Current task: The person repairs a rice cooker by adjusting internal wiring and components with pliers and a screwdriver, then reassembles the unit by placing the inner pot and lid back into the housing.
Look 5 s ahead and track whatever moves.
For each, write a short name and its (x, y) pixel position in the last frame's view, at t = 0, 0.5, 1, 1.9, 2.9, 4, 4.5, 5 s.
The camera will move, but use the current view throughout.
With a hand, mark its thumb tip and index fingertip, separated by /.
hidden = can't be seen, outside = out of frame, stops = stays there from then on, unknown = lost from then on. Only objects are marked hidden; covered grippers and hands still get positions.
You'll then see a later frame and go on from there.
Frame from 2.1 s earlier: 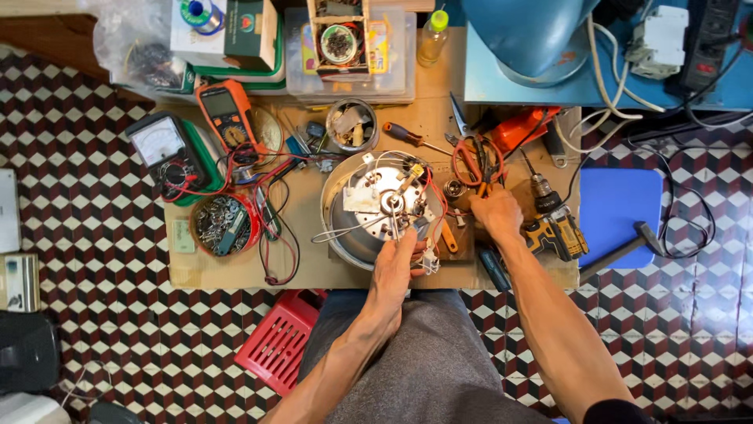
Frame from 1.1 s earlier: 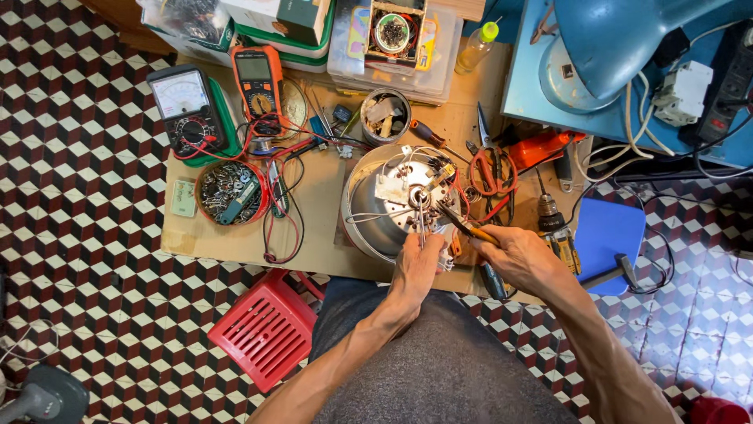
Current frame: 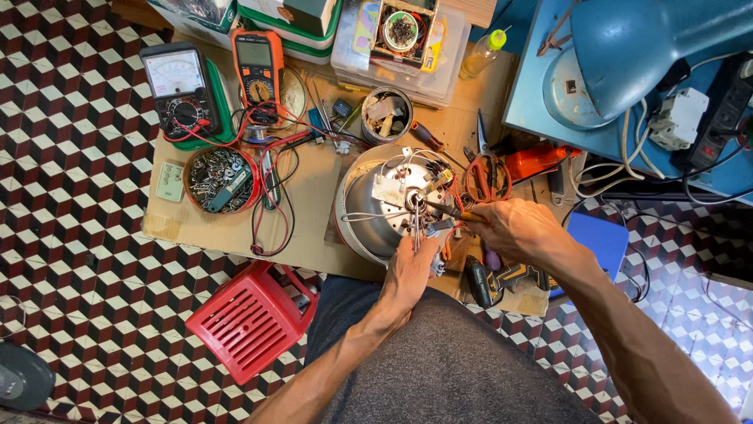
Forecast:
orange-handled pliers: (452, 212) (448, 209) (446, 211) (435, 208) (435, 205) (450, 235) (446, 209) (445, 204)
right hand: (467, 222)/(471, 219) (461, 221)/(464, 219) (461, 224)/(467, 231) (443, 220)/(450, 247) (438, 217)/(448, 232) (464, 255)/(460, 262) (471, 222)/(473, 228) (483, 218)/(487, 225)

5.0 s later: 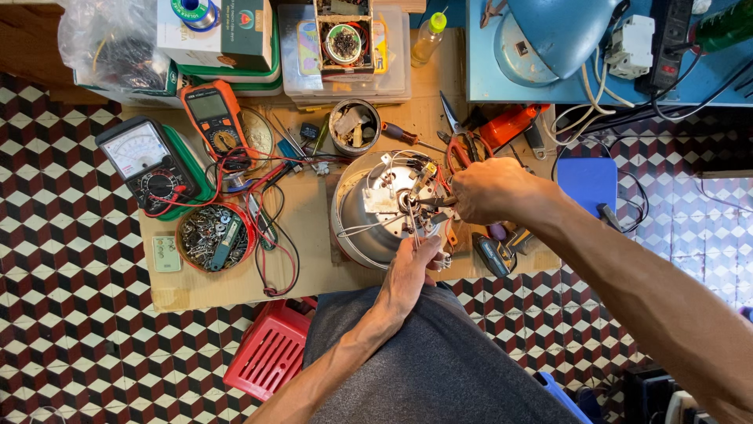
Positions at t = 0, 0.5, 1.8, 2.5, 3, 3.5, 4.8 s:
orange-handled pliers: (439, 201) (428, 197) (430, 199) (429, 199) (431, 199) (431, 201) (464, 211)
left hand: (433, 238)/(434, 247) (436, 240)/(429, 248) (422, 254)/(416, 258) (421, 258)/(404, 251) (426, 250)/(428, 258) (430, 250)/(434, 250) (387, 240)/(384, 222)
right hand: (479, 205)/(485, 209) (457, 198)/(457, 188) (465, 198)/(474, 201) (464, 198)/(471, 199) (463, 200)/(471, 201) (466, 199)/(470, 203) (482, 213)/(491, 221)

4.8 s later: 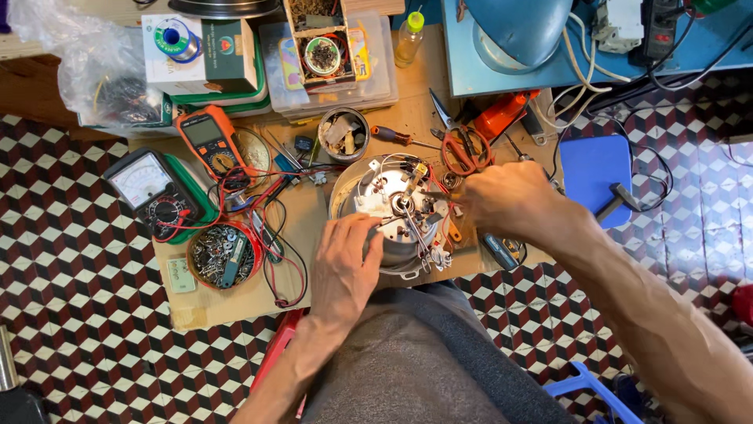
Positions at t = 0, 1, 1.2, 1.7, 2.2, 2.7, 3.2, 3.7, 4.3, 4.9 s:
left hand: (378, 239)/(373, 222) (372, 216)/(362, 207) (371, 217)/(363, 210) (375, 220)/(360, 211) (374, 226)/(362, 219) (380, 221)/(370, 219) (382, 221)/(366, 217) (377, 217)/(365, 212) (381, 224)/(367, 225) (377, 226)/(365, 233)
right hand: (476, 203)/(487, 210) (407, 225)/(416, 225) (411, 227)/(418, 227) (413, 227)/(415, 228) (416, 228)/(416, 229) (416, 229)/(416, 232) (421, 231)/(420, 235) (418, 231)/(419, 233) (415, 229)/(416, 232) (414, 231)/(417, 227)

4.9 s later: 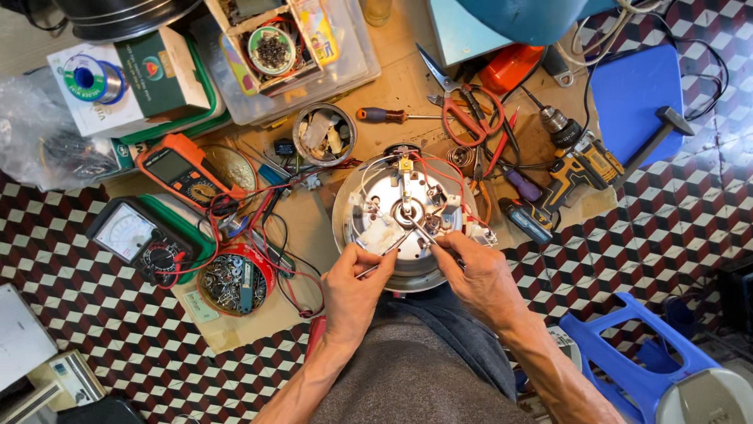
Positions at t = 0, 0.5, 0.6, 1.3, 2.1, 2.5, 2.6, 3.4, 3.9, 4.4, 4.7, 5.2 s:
left hand: (392, 254)/(380, 263) (392, 255)/(381, 265) (393, 255)/(381, 265) (398, 260)/(386, 270) (404, 263)/(390, 266) (407, 264)/(395, 263) (402, 264)/(389, 262) (394, 256)/(381, 259) (390, 252)/(366, 251) (393, 247)/(372, 249) (389, 248)/(371, 251) (410, 258)/(391, 259)
right hand: (437, 252)/(440, 243) (433, 246)/(437, 238) (434, 246)/(437, 238) (441, 237)/(441, 246) (454, 237)/(451, 249) (449, 237)/(447, 247) (445, 238)/(443, 248) (432, 240)/(433, 247) stops

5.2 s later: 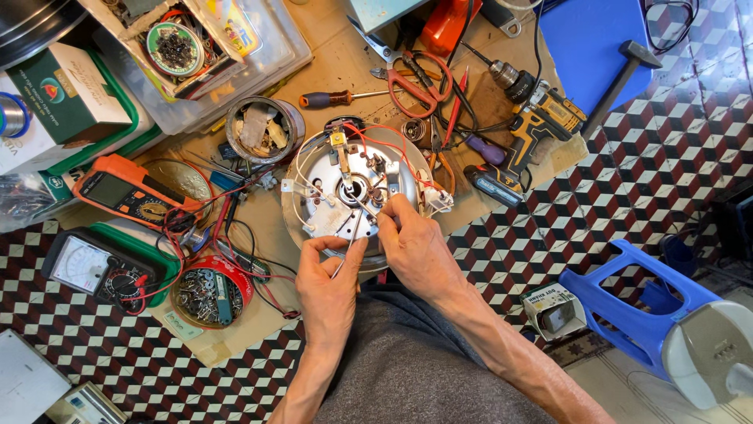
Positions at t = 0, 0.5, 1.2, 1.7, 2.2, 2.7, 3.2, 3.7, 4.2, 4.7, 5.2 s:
left hand: (365, 246)/(347, 250) (331, 263)/(329, 253) (310, 250)/(330, 252) (323, 253)/(318, 247) (326, 252)/(315, 250) (336, 254)/(328, 248) (340, 251)/(325, 258) (340, 245)/(336, 260) (333, 245)/(347, 255) (326, 247)/(340, 265) (337, 263)/(347, 259)

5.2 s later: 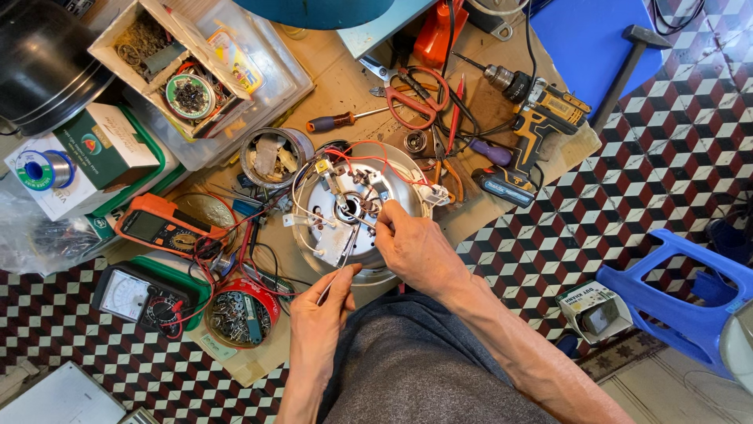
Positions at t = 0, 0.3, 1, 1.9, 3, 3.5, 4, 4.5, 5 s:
red and white rice cooker: (358, 213) (359, 213) (359, 217) (362, 222) (355, 236) (388, 199) (389, 201) (414, 193) (426, 194)
left hand: (345, 273)/(357, 269) (348, 273)/(345, 265) (347, 265)/(369, 273) (328, 271)/(362, 268) (302, 283)/(323, 264) (311, 250)/(319, 234) (296, 210)/(328, 197) (244, 252)/(290, 253) (260, 252)/(298, 248)
right hand: (379, 226)/(384, 224) (381, 225)/(386, 224) (385, 228)/(389, 227) (402, 230)/(404, 235) (440, 219)/(426, 212) (463, 202)/(457, 200) (475, 197)/(474, 200) (500, 203)/(505, 214) (510, 213)/(511, 222)

